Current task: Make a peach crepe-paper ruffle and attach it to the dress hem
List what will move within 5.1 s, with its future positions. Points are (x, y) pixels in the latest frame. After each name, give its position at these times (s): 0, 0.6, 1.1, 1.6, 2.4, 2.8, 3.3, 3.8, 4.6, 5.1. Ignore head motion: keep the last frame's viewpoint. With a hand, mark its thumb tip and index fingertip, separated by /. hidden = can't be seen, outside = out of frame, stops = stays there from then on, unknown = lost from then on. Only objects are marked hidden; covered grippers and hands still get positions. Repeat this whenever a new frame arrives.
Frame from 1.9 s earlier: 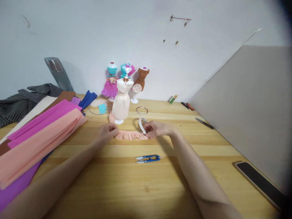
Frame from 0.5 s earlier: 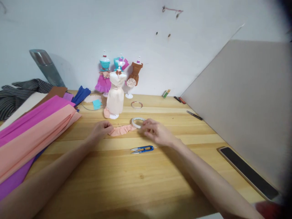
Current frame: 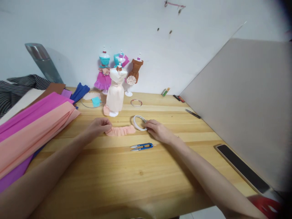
peach crepe-paper ruffle strip: (120, 131) (121, 133) (121, 133) (121, 133) (121, 133) (120, 133) (120, 135) (120, 136) (115, 135) (115, 135)
blue thread snips: (142, 147) (142, 147) (144, 147) (150, 130) (140, 131) (139, 128) (138, 129) (136, 127) (144, 130) hidden
left hand: (110, 127)/(109, 128) (111, 131)/(109, 132) (110, 131)/(109, 132) (109, 132)/(109, 133) (109, 132)/(108, 133) (109, 132)/(109, 134) (111, 134)/(110, 136) (111, 135)/(109, 136) (107, 132)/(105, 133) (109, 130)/(109, 131)
right hand: (149, 129)/(143, 129) (152, 125)/(142, 119) (150, 150)/(145, 148) (151, 131)/(149, 130) (141, 129)/(144, 137) (138, 124)/(141, 134) (138, 123)/(138, 134) (137, 126)/(138, 133) (146, 130)/(147, 131) (112, 130)/(114, 131)

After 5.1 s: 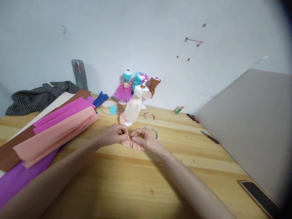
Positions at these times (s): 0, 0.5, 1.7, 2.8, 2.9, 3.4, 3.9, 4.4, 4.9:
peach crepe-paper ruffle strip: (131, 143) (132, 137) (131, 129) (126, 123) stops
left hand: (127, 137)/(126, 138) (120, 123)/(121, 127) (127, 121)/(125, 120) (127, 122)/(126, 114) (126, 122)/(126, 114) (124, 120)/(125, 116) unknown
right hand: (130, 138)/(131, 139) (134, 134)/(135, 138) (130, 126)/(133, 127) (131, 122)/(129, 122) stops

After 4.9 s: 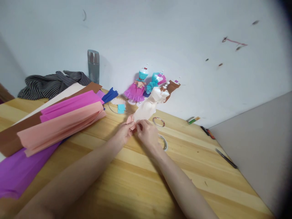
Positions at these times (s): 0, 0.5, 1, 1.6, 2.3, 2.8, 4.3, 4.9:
right hand: (139, 124)/(136, 126) (139, 126)/(137, 128) (138, 126)/(136, 127) (139, 124)/(137, 125) (140, 126)/(138, 125) (143, 127)/(140, 126) (147, 128)/(143, 127) (148, 127)/(144, 127)

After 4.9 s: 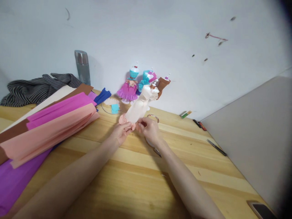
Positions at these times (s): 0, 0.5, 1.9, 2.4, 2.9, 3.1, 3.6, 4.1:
left hand: (133, 123)/(130, 118) (131, 121)/(129, 118) (128, 118)/(128, 114) (129, 119)/(130, 116) stops
right hand: (141, 125)/(138, 126) (142, 125)/(140, 123) (140, 97)/(140, 94) (141, 97)/(141, 96) (138, 102)/(140, 101) (138, 106)/(139, 101) (146, 115)/(146, 106) (139, 129)/(142, 129)

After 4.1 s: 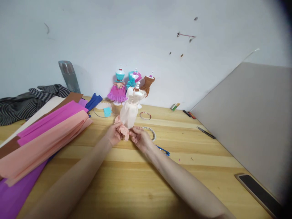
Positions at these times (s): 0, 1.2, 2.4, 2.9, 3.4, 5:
right hand: (131, 128)/(134, 128) (131, 130)/(133, 125) (128, 132)/(130, 135) (123, 133)/(126, 134) (123, 130)/(125, 133) (127, 135)/(130, 137)

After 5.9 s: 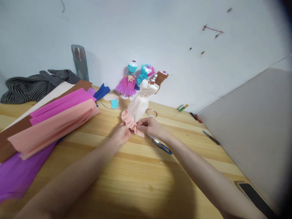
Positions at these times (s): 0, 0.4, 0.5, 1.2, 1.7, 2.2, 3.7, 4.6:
peach crepe-paper ruffle strip: (132, 125) (131, 125) (131, 124) (131, 125) (131, 126) (130, 127) (129, 126) (125, 116)
left hand: (135, 123)/(132, 116) (133, 122)/(131, 119) (132, 121)/(131, 118) (126, 118)/(129, 114) (121, 116)/(127, 111) (126, 121)/(127, 115) (125, 120)/(127, 112) (120, 118)/(127, 117)
right hand: (137, 128)/(139, 130) (136, 128)/(138, 130) (137, 128)/(138, 130) (136, 128)/(137, 129) (136, 129)/(137, 130) (133, 128)/(136, 130) (132, 127)/(133, 129) (127, 113)/(130, 114)

